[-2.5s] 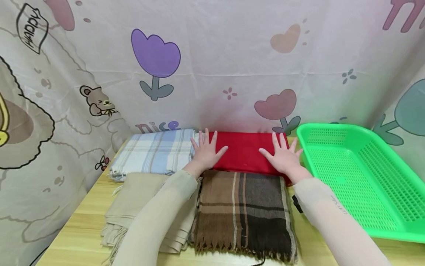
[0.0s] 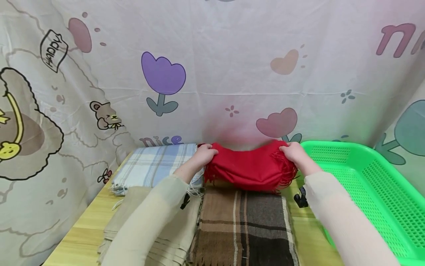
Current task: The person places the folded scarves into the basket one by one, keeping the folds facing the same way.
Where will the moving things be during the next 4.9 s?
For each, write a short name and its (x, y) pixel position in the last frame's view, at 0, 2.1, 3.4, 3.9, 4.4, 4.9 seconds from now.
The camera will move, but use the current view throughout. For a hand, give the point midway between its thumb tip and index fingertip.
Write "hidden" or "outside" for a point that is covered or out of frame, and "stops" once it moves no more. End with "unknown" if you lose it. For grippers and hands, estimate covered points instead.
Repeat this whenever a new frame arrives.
red folded scarf: (250, 169) (232, 189) (236, 194) stops
left hand: (213, 153) (195, 180) unknown
right hand: (278, 151) (274, 170) (272, 168) (264, 169) unknown

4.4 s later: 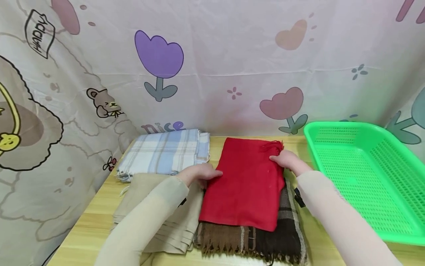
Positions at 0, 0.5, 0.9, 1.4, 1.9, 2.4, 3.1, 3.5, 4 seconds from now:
red folded scarf: (244, 182) (243, 180) (242, 174) (243, 175) (244, 178) (242, 177) (242, 175) (242, 174) (247, 165)
left hand: (214, 176) (222, 152) (215, 156) (217, 177) (210, 177) (214, 158) (215, 158) (216, 148) (216, 133)

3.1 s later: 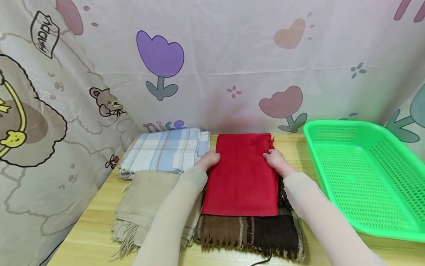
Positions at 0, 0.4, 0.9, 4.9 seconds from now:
red folded scarf: (242, 174) (242, 172) (247, 163) hidden
left hand: (215, 157) (217, 147) (216, 131) (316, 141)
right hand: (261, 153) (260, 146) (264, 132) unknown

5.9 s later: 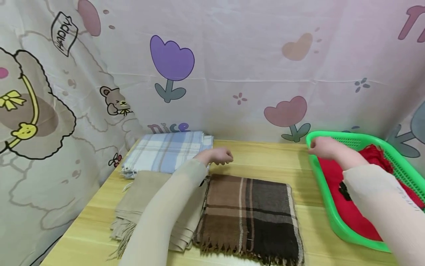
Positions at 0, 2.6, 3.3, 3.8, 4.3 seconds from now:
brown plaid scarf: (248, 216) (246, 191) (254, 191) (249, 183) (253, 180)
left hand: (226, 161) (213, 171) (224, 168) (221, 171) (221, 167)

